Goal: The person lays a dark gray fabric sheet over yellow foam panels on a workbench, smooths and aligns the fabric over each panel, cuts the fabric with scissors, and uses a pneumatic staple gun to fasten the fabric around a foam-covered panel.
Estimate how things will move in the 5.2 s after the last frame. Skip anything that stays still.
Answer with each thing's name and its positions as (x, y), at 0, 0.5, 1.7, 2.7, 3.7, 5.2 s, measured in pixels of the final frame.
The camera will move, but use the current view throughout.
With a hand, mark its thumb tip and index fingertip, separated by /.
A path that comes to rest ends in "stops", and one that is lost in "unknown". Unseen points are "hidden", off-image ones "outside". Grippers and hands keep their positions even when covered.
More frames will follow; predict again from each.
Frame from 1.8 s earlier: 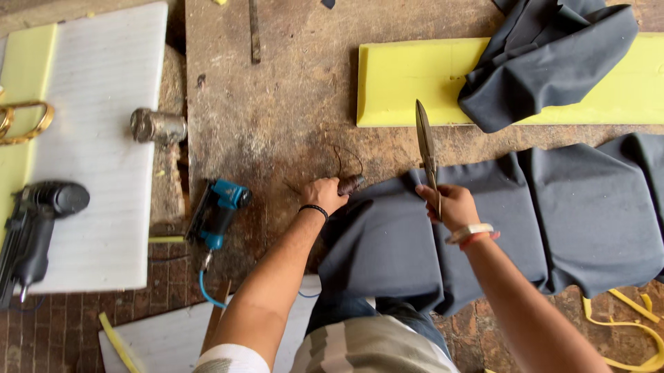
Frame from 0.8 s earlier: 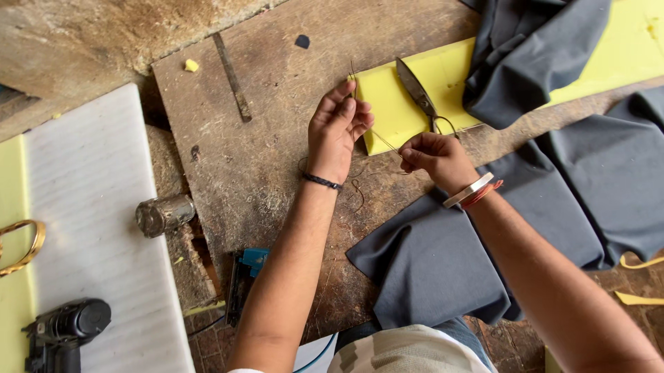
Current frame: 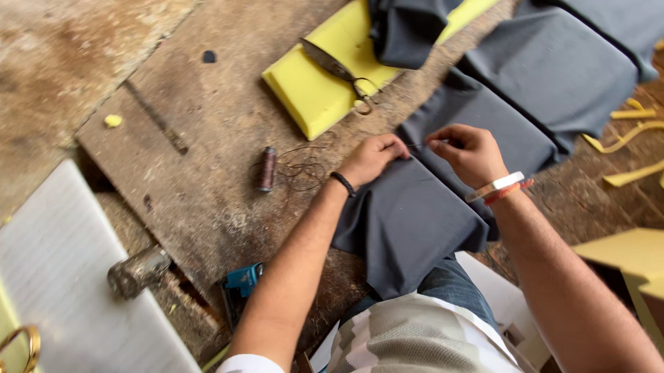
length of brown thread: (418, 151) (434, 191) hidden hidden hidden hidden
length of brown thread: hidden hidden (342, 154) (404, 178) (475, 120) hidden
left hand: (404, 146)/(406, 150) (391, 152)/(384, 149) (315, 179)/(311, 172) (389, 184)/(382, 181) (435, 102)/(432, 102) (309, 170)/(306, 167)
right hand: (436, 151)/(434, 147) (483, 229)/(482, 223) (486, 240)/(483, 234) (397, 187)/(389, 162) (524, 147)/(518, 141) (449, 150)/(445, 148)

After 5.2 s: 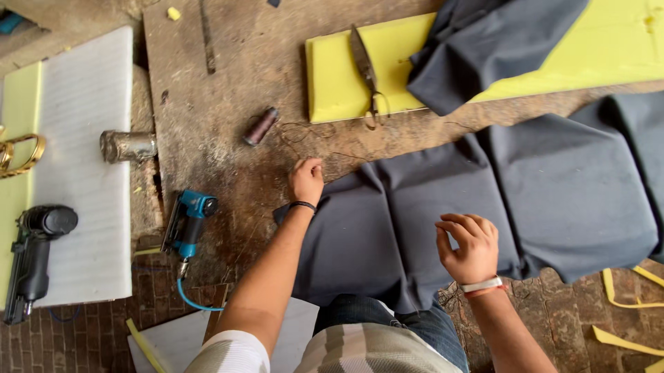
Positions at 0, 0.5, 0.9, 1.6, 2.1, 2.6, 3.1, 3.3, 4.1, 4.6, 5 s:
length of brown thread: (342, 155) (354, 156) (367, 205) (471, 195) (339, 182) (344, 159) (364, 159) (518, 193) (584, 177) (580, 189) (581, 202)
left hand: (320, 163)/(319, 159) (320, 159)/(316, 161) (355, 196)/(355, 194) (454, 171)/(457, 171) (255, 170)/(241, 164) (275, 171)/(269, 168) (324, 148)/(312, 136) (499, 191)/(502, 165) (554, 113)/(549, 114) (551, 115)/(544, 116) (545, 117)/(544, 116)
right hand: (442, 230)/(440, 225) (375, 225)/(372, 220) (359, 208)/(356, 198) (478, 209)/(472, 208) (356, 187)/(362, 182) (357, 169)/(361, 171) (454, 179)/(459, 185) (536, 199)/(531, 194) (623, 254)/(620, 244) (613, 267)/(612, 257) (615, 287)/(615, 283)

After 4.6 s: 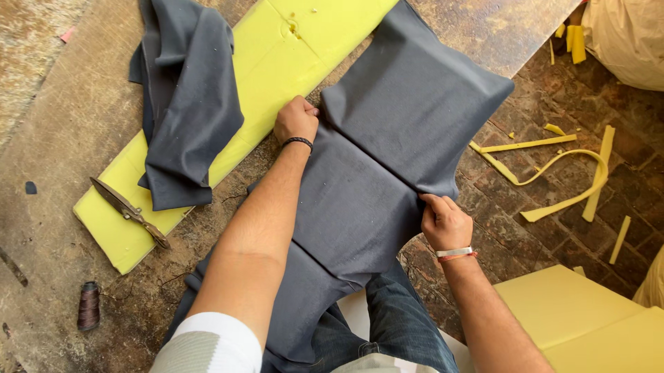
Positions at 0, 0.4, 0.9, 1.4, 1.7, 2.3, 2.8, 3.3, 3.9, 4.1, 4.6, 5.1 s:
length of brown thread: (369, 155) (382, 162) hidden hidden hidden hidden hidden hidden hidden hidden hidden hidden
blue pneumatic staple gun: outside outside outside outside outside outside outside outside outside (561, 290) (536, 289) (566, 285)
left hand: (314, 109)/(311, 113) (313, 113)/(312, 112) (220, 226)/(215, 242) outside outside outside outside outside (334, 318)/(330, 296) (368, 295)/(375, 277) (486, 270)/(462, 242) (498, 250)/(503, 257)
right hand: (428, 204)/(422, 197) (447, 213)/(448, 207) (393, 198)/(393, 193) (171, 343)/(169, 338) outside outside outside outside outside (568, 279)/(545, 250) (595, 197)/(594, 168) (540, 279)/(533, 249)

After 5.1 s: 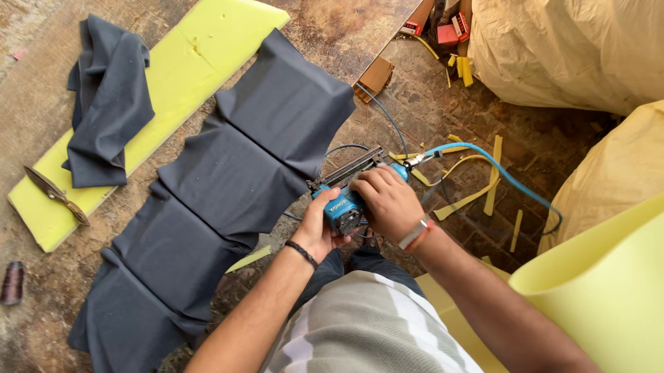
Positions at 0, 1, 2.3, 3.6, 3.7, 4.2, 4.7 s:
blue pneumatic staple gun: (355, 197) (269, 198) (193, 68) (167, 86) stops
gray fabric-covered panel: (207, 202) (221, 186) (156, 123) (183, 147) (183, 149) (186, 155) (184, 155)
left hand: (336, 190)/(349, 201) (206, 262)/(197, 237) (144, 180)/(130, 153) (166, 169)/(161, 150) (166, 167)/(158, 148) (164, 166)/(153, 161) (163, 169)/(154, 163)
right hand: (367, 210)/(352, 184) (280, 213)/(284, 197) (207, 94)/(219, 88) (169, 168)/(182, 157) (171, 177)/(184, 155) (191, 165)/(198, 157) (197, 162)/(201, 159)

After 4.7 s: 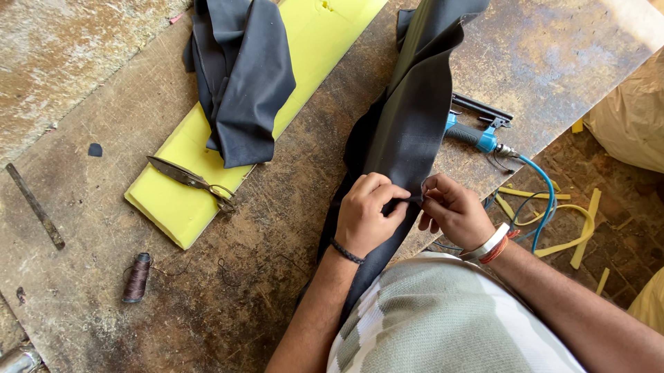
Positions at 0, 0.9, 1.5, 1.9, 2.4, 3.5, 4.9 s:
blue pneumatic staple gun: (474, 126) (474, 126) (474, 126) (425, 114) (372, 173) (420, 133) (467, 112)
gray fabric-covered panel: (396, 181) (379, 174) (347, 157) (334, 156) (328, 164) (347, 156) (393, 161)
left hand: (403, 201)/(403, 195) (374, 219)/(357, 172) (328, 171)/(306, 152) (323, 171)/(299, 162) (312, 176)/(298, 170) (340, 182)/(320, 167) (393, 139)/(395, 123)
right hand: (424, 196)/(421, 192) (382, 195)/(389, 209) (397, 155)/(400, 135) (422, 138)/(432, 108) (362, 196)/(361, 184) (414, 154)/(423, 132) (449, 150)/(444, 140)

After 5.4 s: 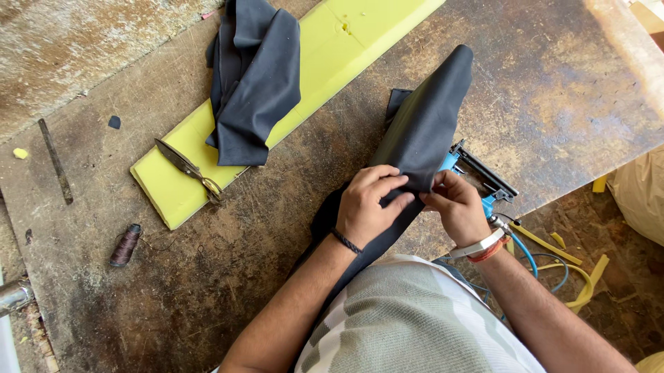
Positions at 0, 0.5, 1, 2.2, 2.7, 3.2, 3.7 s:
blue pneumatic staple gun: (475, 181) (475, 181) (475, 181) (403, 175) (383, 174) (381, 169) (379, 166)
gray fabric-covered panel: (389, 197) (393, 186) (365, 192) (331, 206) stops
left hand: (409, 198)/(403, 178) (390, 224)/(373, 163) (384, 215)/(365, 158) (341, 158)/(323, 149) (327, 156)/(321, 149) (334, 155)/(320, 148) (337, 163)/(318, 145)
right hand: (423, 194)/(424, 183) (407, 198)/(415, 209) (390, 188)/(382, 183) (391, 193)/(392, 172) (376, 191)/(375, 171) (376, 189)/(373, 172) (377, 185)/(383, 178)

